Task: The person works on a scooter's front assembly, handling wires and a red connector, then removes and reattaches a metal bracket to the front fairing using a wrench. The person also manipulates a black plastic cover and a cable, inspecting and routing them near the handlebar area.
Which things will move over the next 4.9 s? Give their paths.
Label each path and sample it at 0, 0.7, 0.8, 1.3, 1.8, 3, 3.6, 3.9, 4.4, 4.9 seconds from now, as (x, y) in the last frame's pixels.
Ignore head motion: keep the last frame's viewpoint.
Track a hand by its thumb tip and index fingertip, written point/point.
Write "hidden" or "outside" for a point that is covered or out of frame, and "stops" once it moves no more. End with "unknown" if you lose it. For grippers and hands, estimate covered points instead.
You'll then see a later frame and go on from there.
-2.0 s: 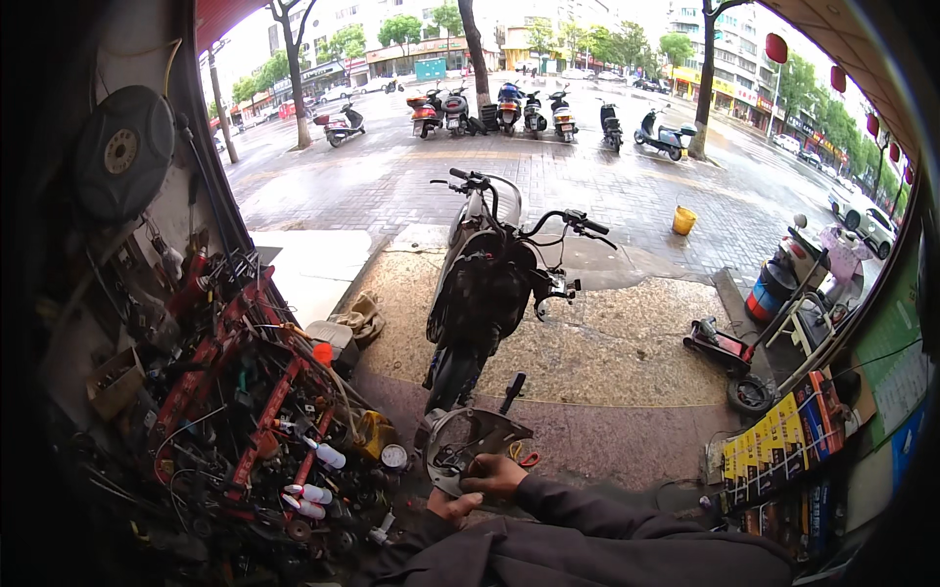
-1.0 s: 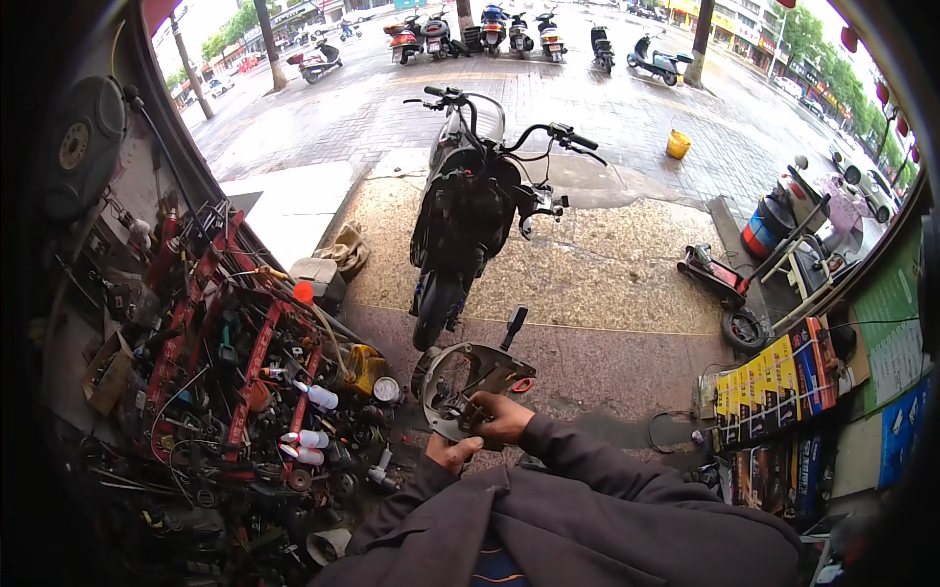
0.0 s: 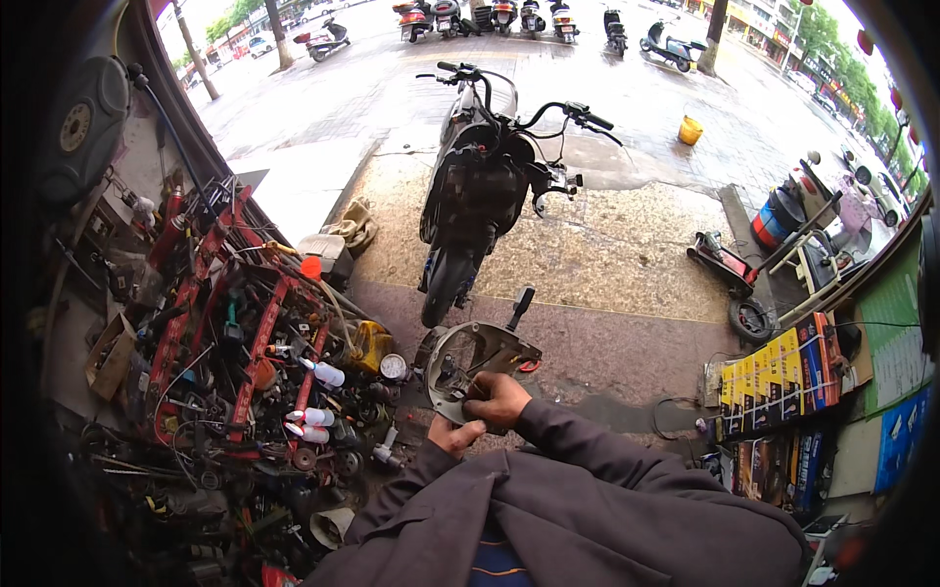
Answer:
gray plastic headlight fairing: (470, 367) (470, 349) (467, 349) (449, 355) (421, 366) (411, 338) (475, 281) (494, 267) (413, 375) (364, 428)
black turn signal with cable: hidden hidden hidden hidden (408, 421) (437, 429) (398, 450) (342, 460) (381, 442) hidden
small metal wrench: (470, 389) (494, 363) (497, 363) (503, 362) (569, 344) (476, 388) (484, 391) (488, 392) (495, 394) (413, 404)
left hand: (480, 426)/(480, 405) (489, 409)/(487, 396) (487, 406)/(484, 395) (468, 404)/(467, 404) (438, 411)/(437, 412) (449, 395)/(448, 383) (367, 408)/(379, 409) (293, 437)/(302, 437) (336, 406)/(352, 404) (348, 455)/(345, 446)
right hand: (471, 403)/(473, 395) (483, 381)/(485, 375) (483, 380)/(485, 374) (486, 373)/(487, 370) (570, 304)/(567, 301) (481, 391)/(470, 374) (512, 338)/(511, 327) (527, 326)/(526, 314) (504, 389)/(485, 383) (420, 402)/(400, 396)

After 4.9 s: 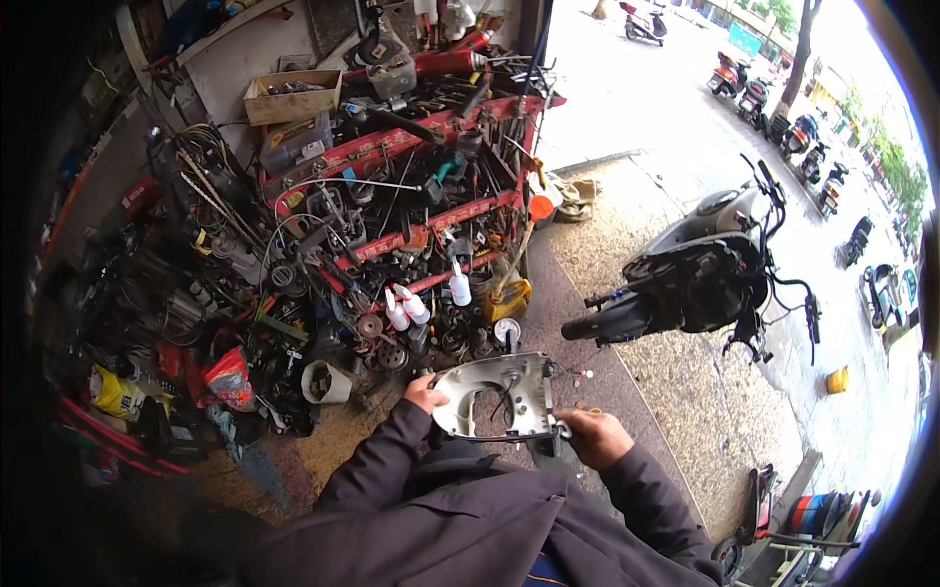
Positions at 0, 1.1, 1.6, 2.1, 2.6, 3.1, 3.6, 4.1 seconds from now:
gray plastic headlight fairing: (493, 398) (412, 338) (416, 325) (406, 333) (381, 358) (377, 356) stops
black turn signal with cable: hidden (355, 355) (360, 345) (351, 363) (331, 393) (326, 387) stops
left hand: (447, 396)/(449, 384) (372, 368)/(371, 353) (377, 357)/(378, 342) (371, 369)/(367, 360) (350, 394)/(345, 392) (345, 392)/(340, 385) (337, 387)/(334, 379) (338, 390)/(335, 378)
right hand: (569, 432)/(561, 414) (464, 137)/(467, 134) (464, 149)/(465, 149) (373, 187)/(374, 179) (327, 175)/(327, 166) (324, 183)/(323, 175) (375, 156)/(379, 151) (393, 154)/(400, 147)

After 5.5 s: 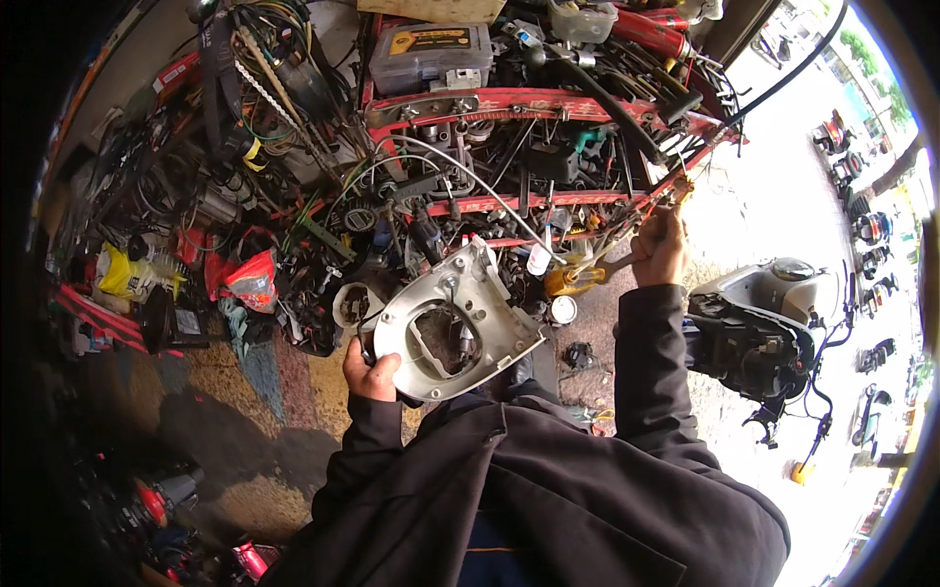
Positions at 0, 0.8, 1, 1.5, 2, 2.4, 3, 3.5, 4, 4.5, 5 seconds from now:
gray plastic headlight fairing: (449, 326) (487, 330) (535, 329) (582, 347) (590, 383) (583, 353) (606, 368) (607, 352) (599, 365) (588, 366) (589, 354)
black turn signal with cable: (367, 346) (386, 371) (423, 385) (405, 20) (433, 41) (424, 37) stops
small metal wrench: (632, 260) hidden hidden hidden hidden hidden hidden hidden (571, 379) (560, 378) (560, 372)
left hand: (391, 356)/(384, 328) (417, 370)/(403, 337) (395, 347)/(397, 315) outside outside (471, 68)/(467, 58) (565, 362)/(556, 327) (575, 362)/(566, 340) (559, 375)/(549, 340) (546, 374)/(542, 337) (561, 373)/(547, 346)
right hand: (682, 211)/(666, 216) (554, 311)/(535, 291) (590, 323)/(570, 297) (633, 366)/(628, 339) (634, 414)/(629, 391) (632, 367)/(637, 341) (658, 321)/(643, 320) (598, 410)/(589, 403) (571, 402)/(558, 395) (556, 394)/(548, 381) (558, 396)/(554, 373)

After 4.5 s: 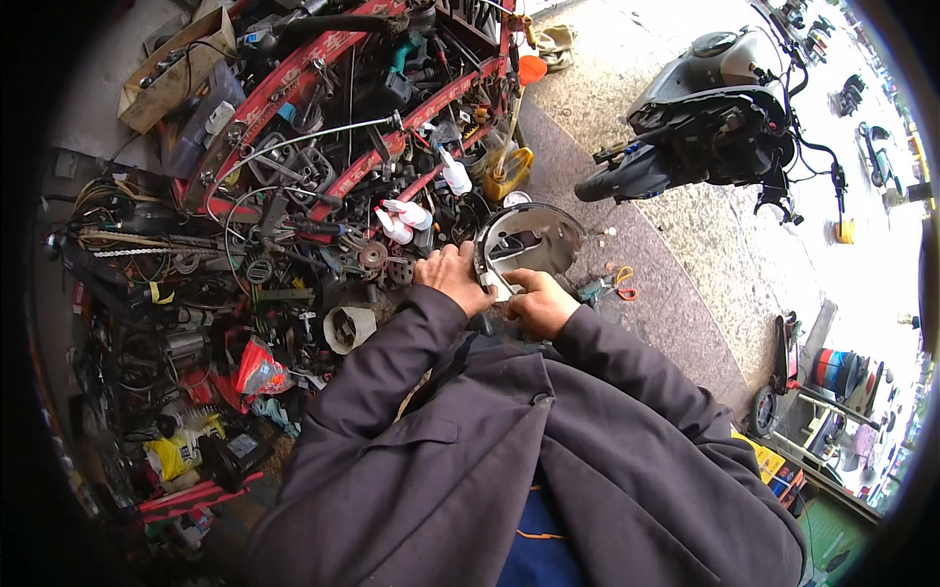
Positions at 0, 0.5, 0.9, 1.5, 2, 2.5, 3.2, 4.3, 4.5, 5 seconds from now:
gray plastic headlight fairing: (526, 252) (519, 240) (514, 252) (519, 236) (524, 243) (522, 236) (463, 262) (609, 295) (640, 319) (673, 357)
small metal wrench: (502, 283) (500, 276) (496, 285) (508, 273) (506, 277) (516, 279) outside hidden hidden hidden
left hand: (491, 286)/(464, 255) (499, 277)/(474, 259) (488, 293)/(473, 277) (488, 281)/(486, 266) (494, 280)/(475, 254) (483, 285)/(485, 278) (446, 306)/(441, 286) (569, 334)/(562, 296) (606, 359)/(590, 322) (649, 393)/(623, 356)
right hand: (506, 301)/(495, 292) (513, 301)/(496, 281) (514, 311)/(500, 285) (532, 298)/(521, 274) (520, 300)/(511, 283) (544, 301)/(536, 282) outside (567, 299)/(563, 295) (604, 328)/(596, 318) (645, 361)/(633, 352)

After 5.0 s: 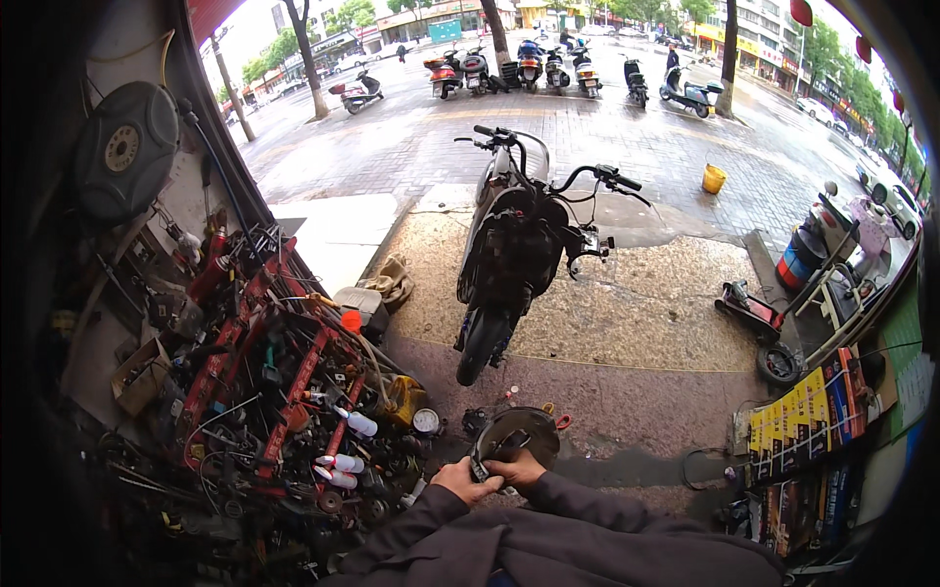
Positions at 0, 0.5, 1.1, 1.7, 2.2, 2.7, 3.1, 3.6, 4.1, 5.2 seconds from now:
gray plastic headlight fairing: (514, 443) (539, 441) (536, 442) (540, 462) (538, 466) (531, 468) stops
left hand: (500, 480)/(474, 469) (520, 478)/(493, 464) (522, 480)/(491, 468) (517, 490)/(502, 474) (517, 495)/(499, 481) (513, 497)/(492, 484) (511, 497)/(488, 483) (512, 496)/(489, 482) stops
right hand: (484, 461)/(482, 461) (509, 457)/(504, 449) (510, 462)/(505, 464) (504, 475)/(503, 479) (502, 476)/(503, 484) (497, 479)/(497, 486) (495, 484)/(496, 490) (496, 481)/(497, 487) (497, 478)/(496, 484) (499, 476)/(498, 480)

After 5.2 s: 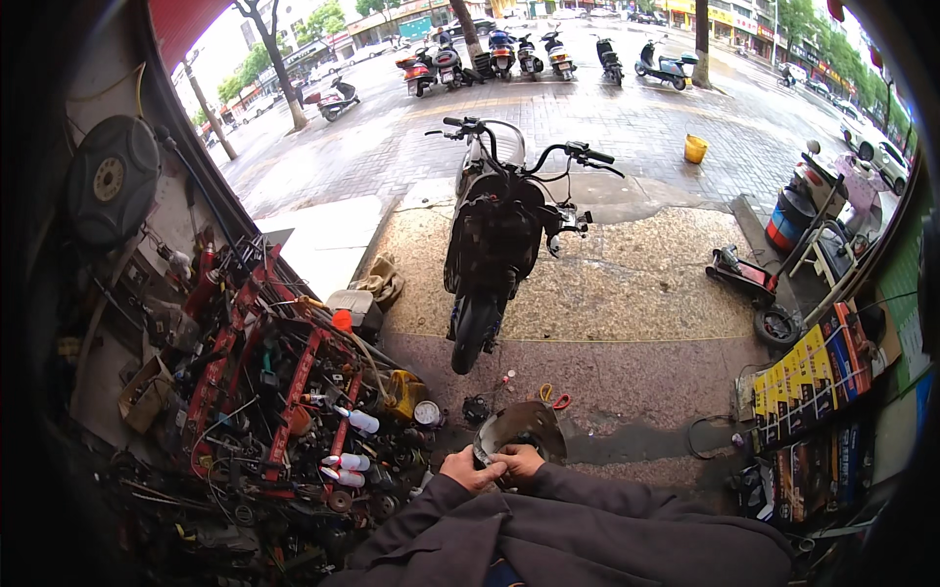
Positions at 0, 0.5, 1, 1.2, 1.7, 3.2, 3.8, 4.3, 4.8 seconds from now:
left hand: (502, 465)/(482, 454) (504, 464)/(484, 454) (506, 467)/(485, 457) (506, 467)/(484, 458) (507, 468)/(485, 458) (508, 471)/(486, 458) (504, 468)/(487, 455) (481, 452)/(479, 449) (474, 460)/(475, 454)
right hand: (490, 455)/(491, 459) (491, 455)/(493, 459) (494, 456)/(495, 462) (495, 460)/(495, 464) (494, 461)/(496, 463) (492, 463)/(492, 459) (508, 449)/(505, 441) (500, 465)/(491, 453) (478, 487)/(457, 477)

